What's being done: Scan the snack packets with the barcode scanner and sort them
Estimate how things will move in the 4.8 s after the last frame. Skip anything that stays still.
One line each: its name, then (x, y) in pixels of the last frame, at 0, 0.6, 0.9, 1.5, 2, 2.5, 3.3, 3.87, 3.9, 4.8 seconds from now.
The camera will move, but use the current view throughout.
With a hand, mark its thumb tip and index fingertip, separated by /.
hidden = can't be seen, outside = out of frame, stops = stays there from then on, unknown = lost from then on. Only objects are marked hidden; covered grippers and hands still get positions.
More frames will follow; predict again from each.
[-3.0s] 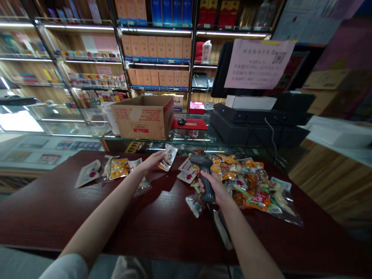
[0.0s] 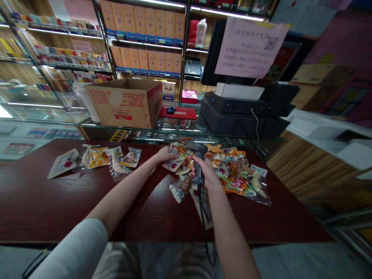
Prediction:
gray barcode scanner: (198, 158) (182, 164) (180, 165) (186, 161) (196, 160) (200, 160) (189, 162) (178, 168) (178, 168) (194, 160)
white packet with red circle: (174, 155) (149, 153) (145, 155) (134, 142) (127, 150) (129, 148) stops
white packet with red circle: (173, 164) (173, 164) (173, 164) (173, 164) (173, 164) (175, 161) (153, 149) (150, 152) (150, 152) (132, 148)
left hand: (178, 157)/(173, 151) (149, 157)/(151, 149) (147, 160)/(152, 151) (134, 152)/(141, 142) (133, 157)/(131, 149) (175, 164)/(166, 163) (152, 157)/(151, 137) (144, 152)/(145, 144) (145, 152)/(147, 145) (135, 143)/(133, 138)
right hand: (192, 156)/(191, 158) (177, 165)/(179, 165) (173, 167)/(177, 167) (180, 163)/(182, 162) (190, 158)/(190, 158) (195, 155)/(192, 158) (183, 162)/(184, 164) (174, 167)/(174, 170) (174, 168)/(174, 170) (187, 157)/(188, 160)

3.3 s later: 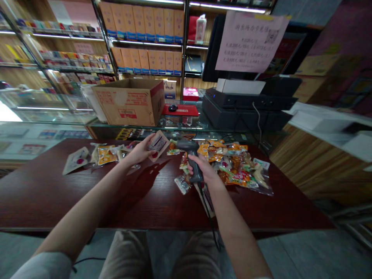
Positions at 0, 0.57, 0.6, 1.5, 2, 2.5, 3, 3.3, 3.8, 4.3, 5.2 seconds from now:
gray barcode scanner: (192, 156) (182, 161) (182, 161) (197, 154) (198, 152) (191, 156) (185, 159) (185, 158) (187, 157) (197, 154) (204, 153)
white packet with red circle: (158, 145) (154, 147) (154, 147) (138, 144) (126, 147) stops
small brown snack packet with green edge: (173, 148) (173, 148) (173, 148) (173, 148) (173, 147) (157, 148) (155, 152) (155, 153) (141, 146) (140, 146) (138, 153)
left hand: (157, 152)/(155, 134) (150, 148)/(150, 141) (150, 148)/(151, 142) (140, 140)/(138, 135) (174, 147)/(172, 149) (153, 141)/(162, 143) (156, 150)/(163, 150) (157, 151)/(163, 151) (148, 152)/(148, 146) (152, 153)/(150, 148) (177, 136)/(178, 137)
right hand: (187, 155)/(188, 158) (179, 160)/(178, 163) (179, 161)/(178, 163) (191, 151)/(191, 154) (193, 150)/(193, 154) (186, 154)/(187, 156) (181, 158)/(180, 162) (180, 159)/(181, 162) (182, 158)/(182, 158) (191, 152)/(192, 154) (198, 149)/(197, 153)

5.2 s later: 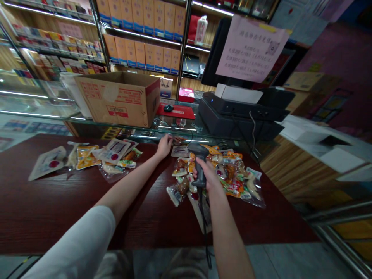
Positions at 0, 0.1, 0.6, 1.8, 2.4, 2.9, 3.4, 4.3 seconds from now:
gray barcode scanner: (200, 161) (199, 161) (182, 168) (189, 163) (214, 166) (220, 168) (212, 168) (188, 169)
small orange packet with white back: (177, 140) (172, 140) (142, 153) (149, 148) (142, 155) (137, 161) (137, 161) hidden
white packet with red circle: (180, 151) (180, 151) (180, 151) (180, 151) (180, 151) (184, 151) (173, 152) (142, 158)
left hand: (171, 140)/(173, 140) (166, 138)/(167, 139) (139, 141)/(153, 148) (154, 156)/(149, 144) (145, 153)/(144, 147) (183, 156)/(179, 149) (171, 162)/(164, 151) (143, 159)/(140, 144)
right hand: (195, 157)/(193, 161) (194, 157)/(193, 161) (176, 171)/(177, 169) (184, 164)/(183, 163) (207, 159)/(206, 161) (217, 165)/(214, 164) (209, 169)/(208, 168) (182, 169)/(182, 168)

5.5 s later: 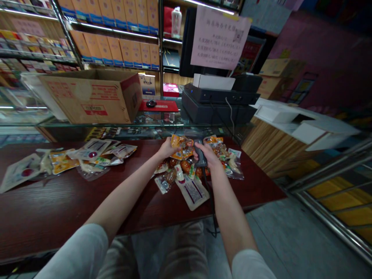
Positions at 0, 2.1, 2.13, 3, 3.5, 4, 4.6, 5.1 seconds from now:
gray barcode scanner: (199, 151) (202, 154) (200, 153) (164, 154) (158, 157) (163, 155) (196, 149) (196, 150)
orange snack packet: (181, 143) (115, 146) (115, 146) hidden hidden hidden hidden hidden
clear packet of brown meat: (183, 154) (171, 145) (170, 144) (131, 149) (136, 150) (132, 149) (115, 147) (118, 147)
left hand: (180, 148)/(175, 140) (172, 150)/(167, 146) (172, 148)/(167, 144) (129, 143)/(127, 143) (124, 141)/(123, 145) (123, 142)/(120, 145) (139, 147)/(139, 144) (171, 157)/(168, 155)
right hand: (194, 143)/(194, 143) (196, 150)/(197, 151) (196, 150)/(196, 151) (157, 155)/(158, 156) (150, 160)/(156, 158) (157, 158)/(160, 155) (191, 147)/(191, 146) (192, 147)/(190, 149)

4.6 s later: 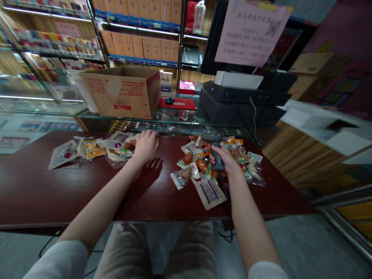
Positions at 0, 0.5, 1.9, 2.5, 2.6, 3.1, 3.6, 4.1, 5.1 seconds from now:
gray barcode scanner: (215, 149) (215, 149) (177, 150) (216, 149) (216, 149) (216, 150) (216, 150) (194, 147) (201, 149)
small brown snack packet with green edge: (186, 160) (182, 156) (145, 145) (150, 145) (152, 147) stops
white packet with red circle: (191, 149) (191, 149) (191, 149) (191, 149) (191, 149) (186, 150) (166, 144) (152, 140) (153, 147)
left hand: (159, 142)/(159, 138) (188, 155)/(185, 152) (145, 133)/(149, 131) (170, 145)/(169, 137) (181, 147)/(180, 139) (185, 152)/(180, 146) (165, 147)/(158, 142) (152, 142)/(147, 138) (152, 150)/(159, 142)
right hand: (210, 146)/(209, 146) (211, 147)/(208, 148) (173, 153)/(172, 153) (213, 147)/(211, 146) (214, 147)/(212, 146) (213, 149)/(210, 148) (211, 150)/(212, 150) (188, 148)/(189, 149) (195, 144)/(194, 143)

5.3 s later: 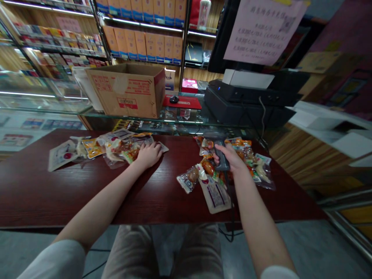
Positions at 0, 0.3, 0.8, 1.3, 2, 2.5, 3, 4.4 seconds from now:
gray barcode scanner: (220, 149) (229, 150) (230, 149) (226, 150) (189, 153) (193, 155) (221, 147) (222, 152)
small brown snack packet with green edge: (131, 154) (125, 162) (128, 164) stops
white packet with red circle: (160, 147) (154, 149) (144, 152) (144, 152) hidden hidden hidden hidden
long red-orange snack packet: (199, 141) (199, 141) (199, 139) (182, 137) (150, 136) (153, 139) (146, 142) (140, 139)
small clear packet with brown snack: (208, 145) (208, 145) (208, 145) (208, 145) (208, 145) (208, 145) (208, 145) (180, 140)
left hand: (161, 152)/(161, 148) (157, 149)/(157, 145) (202, 144)/(197, 145) (180, 134)/(175, 134) (153, 138)/(146, 136) (155, 140)/(149, 135) (154, 145)/(156, 138) (177, 136)/(180, 138)
right hand: (214, 145)/(213, 145) (226, 146)/(222, 147) (226, 147)/(222, 149) (223, 149)/(222, 150) (185, 150)/(184, 153) (190, 152)/(189, 156) (217, 142)/(215, 145) (220, 149)/(219, 152)

